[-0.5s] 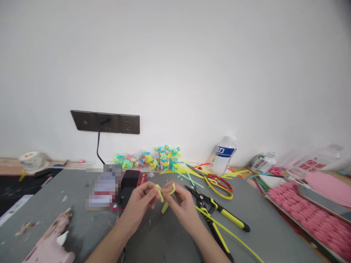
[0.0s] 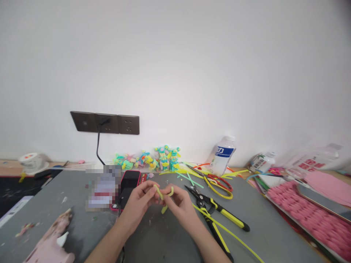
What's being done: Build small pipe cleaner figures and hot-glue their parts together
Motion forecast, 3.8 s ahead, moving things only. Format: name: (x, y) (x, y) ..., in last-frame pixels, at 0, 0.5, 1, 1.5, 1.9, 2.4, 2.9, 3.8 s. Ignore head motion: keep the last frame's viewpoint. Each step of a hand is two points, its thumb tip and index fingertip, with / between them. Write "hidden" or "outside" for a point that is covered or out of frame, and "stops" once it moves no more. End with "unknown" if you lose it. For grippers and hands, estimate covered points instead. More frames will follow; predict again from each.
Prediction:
short pale yellow pipe cleaner piece: (165, 197) (167, 194) (167, 205) (166, 207) (166, 211) (167, 215) (168, 213) (166, 207)
left hand: (158, 186)/(159, 188) (160, 189)/(158, 193) (169, 208)/(169, 214) (171, 208)/(170, 216) (171, 212)/(170, 219) (173, 217)/(171, 223) (171, 216)/(169, 221) (170, 208)/(169, 214)
right hand: (162, 193)/(160, 198) (164, 191)/(162, 193) (167, 206)/(170, 207) (166, 206)/(165, 206) (166, 207)/(170, 209) (166, 204)/(166, 208) (171, 203)/(170, 203) (168, 193)/(171, 193)

